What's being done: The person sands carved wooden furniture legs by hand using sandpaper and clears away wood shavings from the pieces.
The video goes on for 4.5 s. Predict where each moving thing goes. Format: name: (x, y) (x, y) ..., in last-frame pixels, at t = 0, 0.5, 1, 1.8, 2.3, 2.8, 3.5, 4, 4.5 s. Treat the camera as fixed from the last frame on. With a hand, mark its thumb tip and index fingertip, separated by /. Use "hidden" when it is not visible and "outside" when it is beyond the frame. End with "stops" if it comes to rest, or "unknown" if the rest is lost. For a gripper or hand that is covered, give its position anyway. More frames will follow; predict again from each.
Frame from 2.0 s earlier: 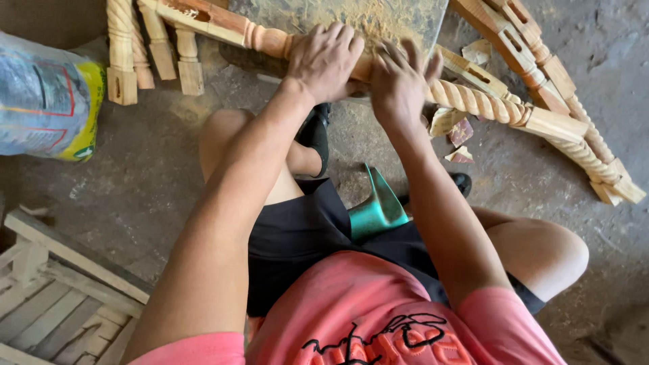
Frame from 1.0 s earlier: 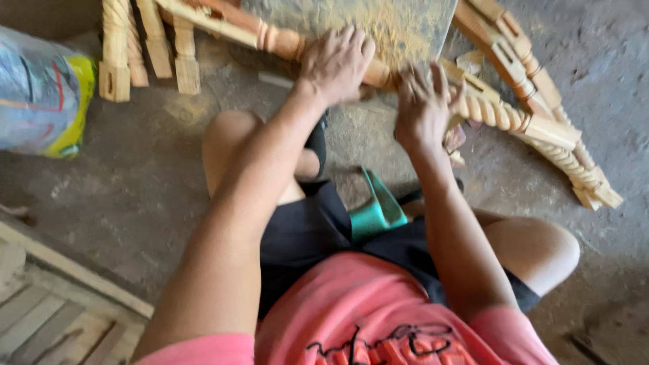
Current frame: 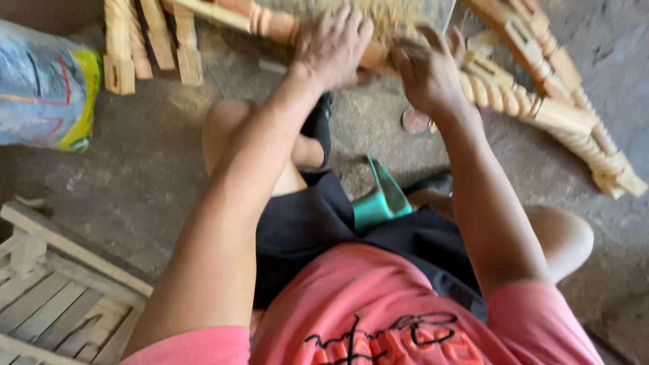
long carved wooden leg with spiral section: (340, 46) (336, 46) (335, 49) (332, 44) (326, 44) (320, 45) (326, 45) (330, 49) (319, 38)
narrow folded worn sandpaper: (408, 45) (405, 54) (436, 104) (432, 74) (423, 51) (382, 41) (402, 54) (417, 64) (434, 75)
right hand: (401, 55)/(389, 48) (404, 73)/(399, 49) (432, 108)/(424, 93) (441, 73)/(443, 74) (422, 59)/(424, 60) (400, 61)/(408, 72) (401, 51)/(407, 57) (407, 50)/(410, 62) (430, 72)/(434, 73)

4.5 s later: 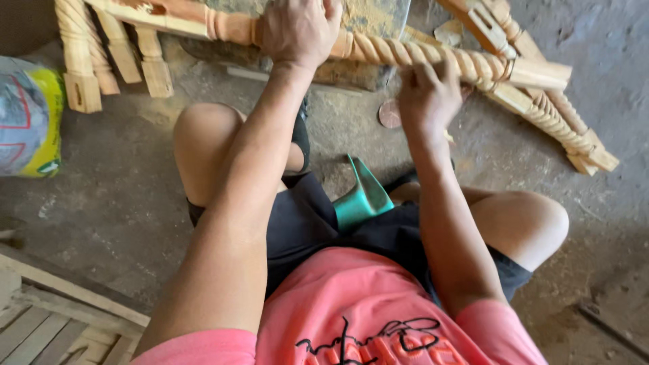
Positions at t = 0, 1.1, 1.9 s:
narrow folded worn sandpaper: (416, 71) (372, 31) (387, 46)
right hand: (412, 68)/(416, 69) (373, 37)/(367, 54) (384, 57)/(373, 48)

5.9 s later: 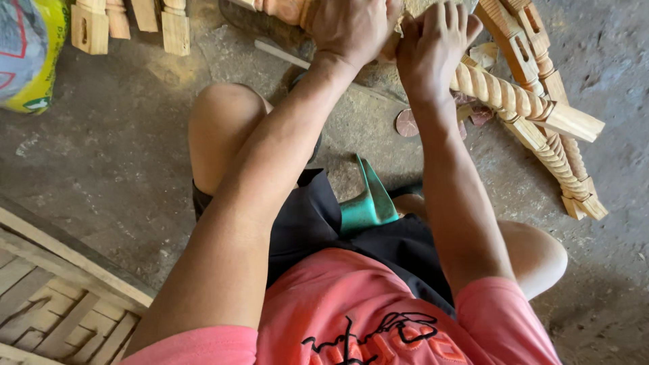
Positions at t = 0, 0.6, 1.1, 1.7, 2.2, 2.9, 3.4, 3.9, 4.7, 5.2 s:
long carved wooden leg with spiral section: hidden (356, 31) (360, 26) (360, 24) (361, 23) (349, 47) (367, 49) stops
narrow folded worn sandpaper: hidden hidden (423, 26) hidden hidden (507, 121) (354, 163) (359, 148) (353, 146) (350, 141)
right hand: (418, 29)/(421, 34) (425, 32)/(427, 46) (418, 29)/(428, 37) (427, 25)/(422, 40) (421, 23)/(420, 39) (512, 166)/(508, 177) (370, 257)/(384, 249) (380, 212)/(390, 204) (375, 193)/(384, 178) (390, 179)/(385, 170)

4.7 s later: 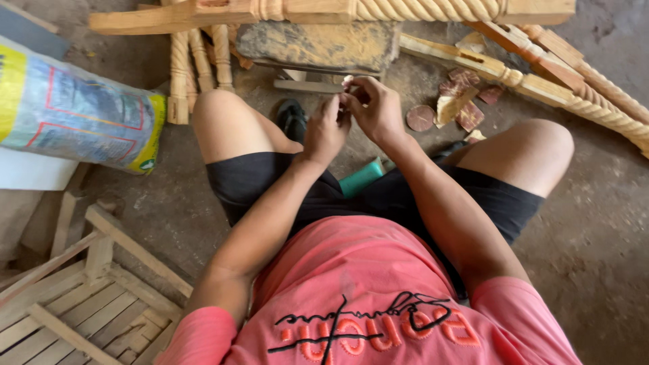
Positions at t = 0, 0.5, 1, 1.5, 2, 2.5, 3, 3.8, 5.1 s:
narrow folded worn sandpaper: (346, 93) (340, 87) (430, 101) (462, 116) stops
cracked red sandpaper square: (469, 116) (469, 116) (469, 116) (481, 112) (472, 117) (408, 105) (369, 112) (350, 101) (355, 116)
torn red sandpaper scrap with pale backing: (475, 137) (475, 137) (475, 137) (481, 131) (487, 124) (470, 143) (480, 139) (391, 104) (371, 98)
left hand: (348, 109)/(346, 94) (341, 92)/(343, 92) (433, 96)/(436, 89) (430, 123)/(435, 114) (489, 113)/(480, 104) (417, 96)/(411, 98) (380, 106)/(374, 106) (337, 104)/(339, 104) (345, 105)/(347, 96)
right hand: (346, 94)/(351, 81) (350, 74)/(347, 72) (596, 81)/(600, 73) (478, 117)/(493, 102) (496, 118)/(492, 116) (475, 145)/(477, 139) (481, 145)/(491, 140) (415, 100)/(418, 102) (368, 117)/(378, 111)

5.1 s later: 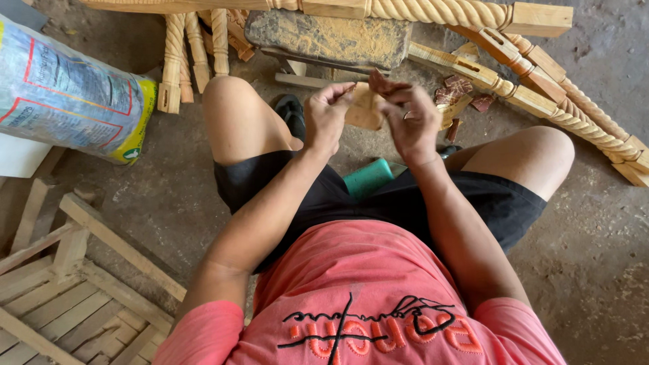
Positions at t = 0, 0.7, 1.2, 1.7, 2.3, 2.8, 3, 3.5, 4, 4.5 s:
long carved wooden leg with spiral section: (333, 5) (333, 5) (333, 5) (333, 5) (333, 5) (333, 5) (333, 5) (333, 5) outside (324, 26)
cracked red sandpaper square: (362, 105) (358, 104) (365, 87) (376, 87) (375, 89) (372, 67) (371, 77) (369, 68) (425, 12) (446, 18)
torn red sandpaper scrap with pale backing: (381, 84) (369, 88) (372, 89) (391, 77) (383, 84) (376, 67) (376, 64) (376, 61) (425, 12) (446, 18)
left hand: (354, 91)/(356, 82) (349, 82)/(356, 86) (360, 83)/(363, 77) (368, 82)/(363, 95) (363, 68)/(364, 77) (357, 64)/(365, 70) (361, 72)/(366, 76) (361, 61)/(367, 62) (371, 15)/(361, 5) (346, 47)/(337, 9)
right hand: (379, 101)/(391, 95) (368, 109)/(360, 87) (358, 110)/(370, 73) (389, 72)/(392, 65) (378, 76)/(383, 68) (385, 73)/(385, 69) (364, 98)/(371, 74) (363, 92)/(365, 48) (421, 13)/(416, 15) (445, 21)/(440, 22)

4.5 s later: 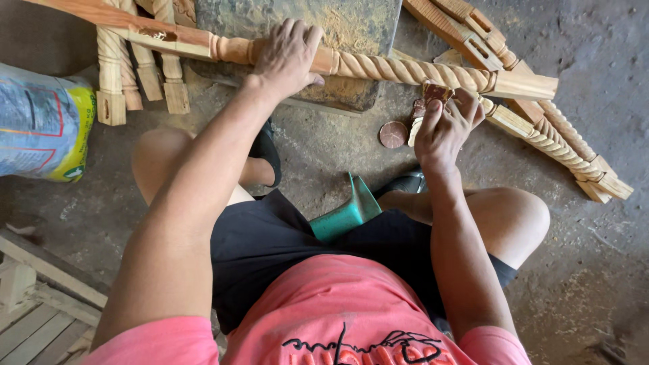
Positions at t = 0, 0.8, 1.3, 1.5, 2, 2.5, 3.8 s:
long carved wooden leg with spiral section: (294, 57) (305, 66) (302, 66) (306, 74) (310, 74) (317, 74) (309, 73)
cracked red sandpaper square: (437, 94) (357, 38) (400, 50) (369, 48) (386, 67) (355, 50) (349, 65)
torn red sandpaper scrap with pale backing: (437, 94) (357, 38) (400, 50) (369, 48) (386, 67) (355, 50) (349, 65)
left hand: (319, 78)/(310, 34) (338, 82)/(319, 45) (337, 79)/(320, 39) (338, 84)/(320, 42) (343, 80)/(325, 43) (342, 73)/(327, 47) (325, 53)/(320, 38)
right hand: (436, 101)/(429, 93) (360, 55)/(359, 51) (387, 60)/(375, 66) (367, 57)/(362, 61) (373, 61)/(367, 53) (353, 60)/(350, 64) (343, 66)/(349, 56)

